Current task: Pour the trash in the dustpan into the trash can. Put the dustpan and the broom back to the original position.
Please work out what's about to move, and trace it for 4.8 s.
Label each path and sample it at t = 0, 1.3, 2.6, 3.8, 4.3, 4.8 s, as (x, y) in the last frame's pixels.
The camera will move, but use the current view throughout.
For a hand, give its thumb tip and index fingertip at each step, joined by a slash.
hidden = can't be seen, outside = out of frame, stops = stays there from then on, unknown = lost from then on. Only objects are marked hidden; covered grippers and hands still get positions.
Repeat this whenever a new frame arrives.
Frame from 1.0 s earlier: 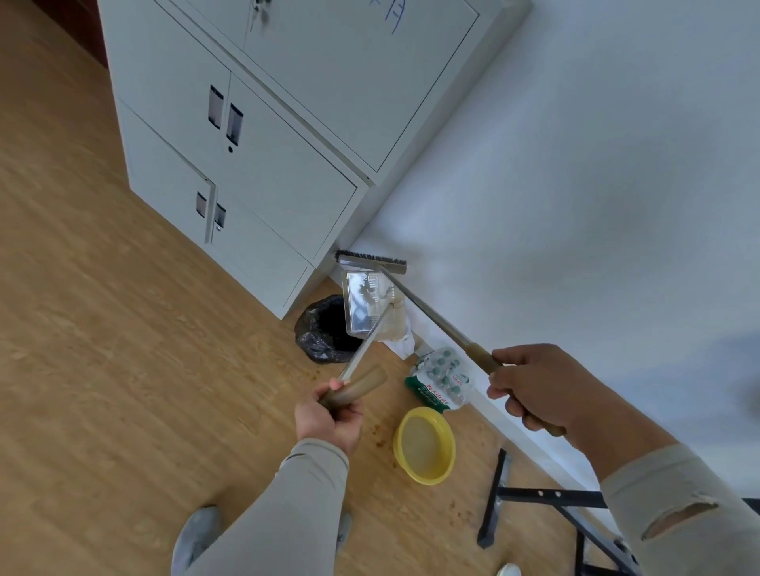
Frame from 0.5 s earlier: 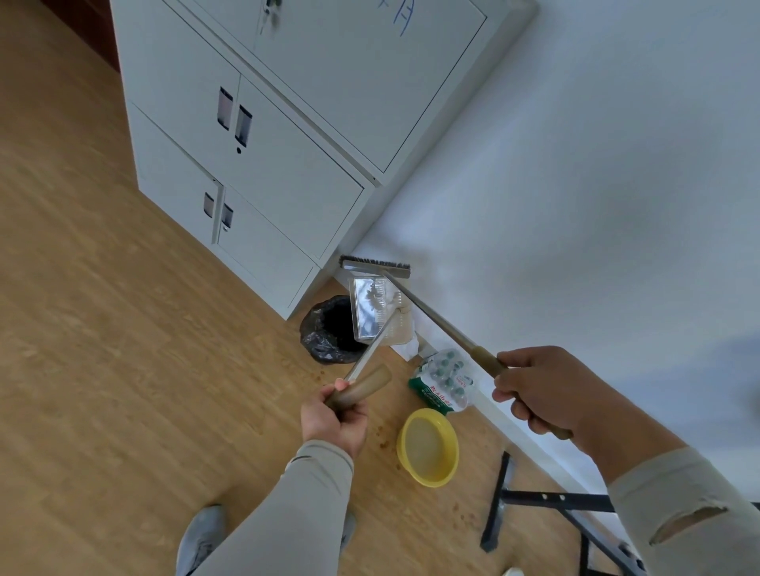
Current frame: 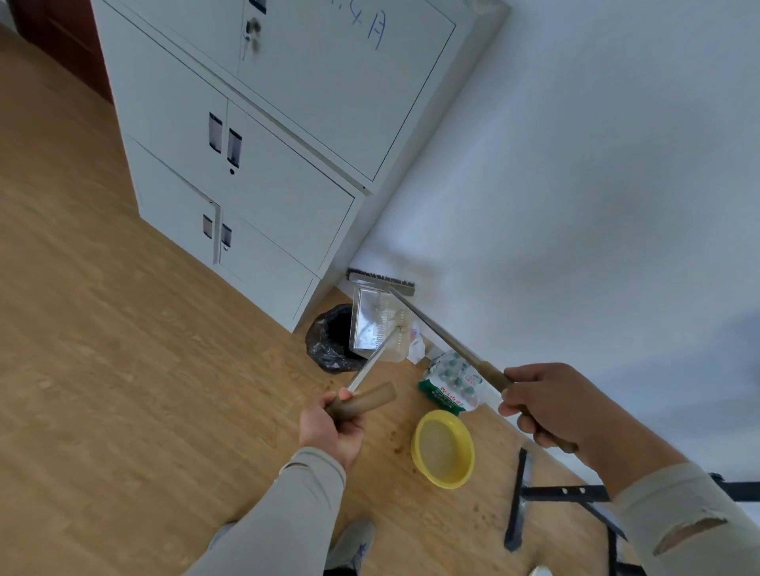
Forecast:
clear long-handled dustpan: (382, 329) (464, 519) (448, 388) (469, 359) (463, 354) (461, 347)
broom with tan handle: (449, 340) (556, 505) (527, 370) (516, 338) (510, 333) (511, 327)
left hand: (341, 394)/(337, 390) (441, 481)/(435, 481) (483, 410)/(469, 409) (496, 374)/(486, 370) (486, 365)/(477, 365) (485, 360)/(473, 358)
right hand: (512, 402)/(501, 390) outside (551, 379)/(537, 381) (524, 339)/(519, 334) (523, 335)/(521, 331) (524, 327)/(521, 322)

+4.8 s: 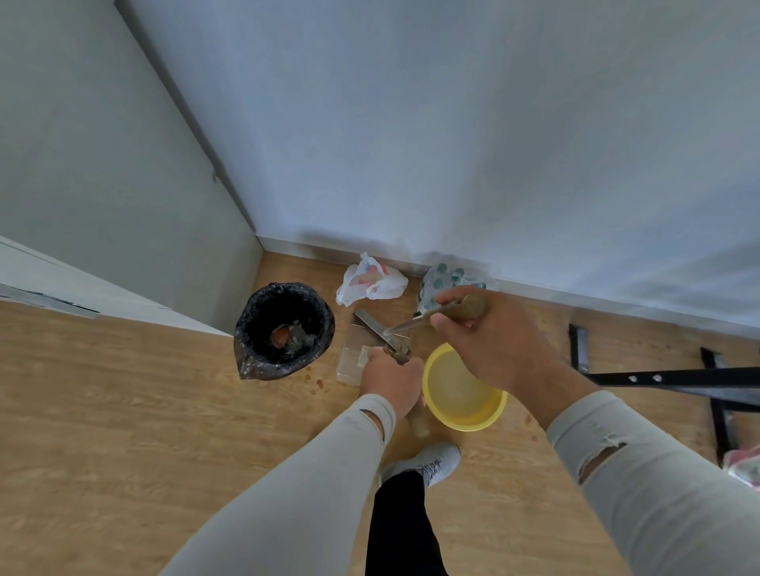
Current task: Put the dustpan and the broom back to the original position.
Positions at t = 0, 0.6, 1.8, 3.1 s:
broom with tan handle: (411, 323) (407, 320) (385, 334) (390, 349)
left hand: (411, 366)/(397, 360) (419, 364)/(402, 363) (411, 368)/(394, 341) (408, 368)/(400, 360)
right hand: (437, 313)/(432, 301) (430, 307)/(425, 295) (397, 330)/(401, 331) (399, 350)/(393, 339)

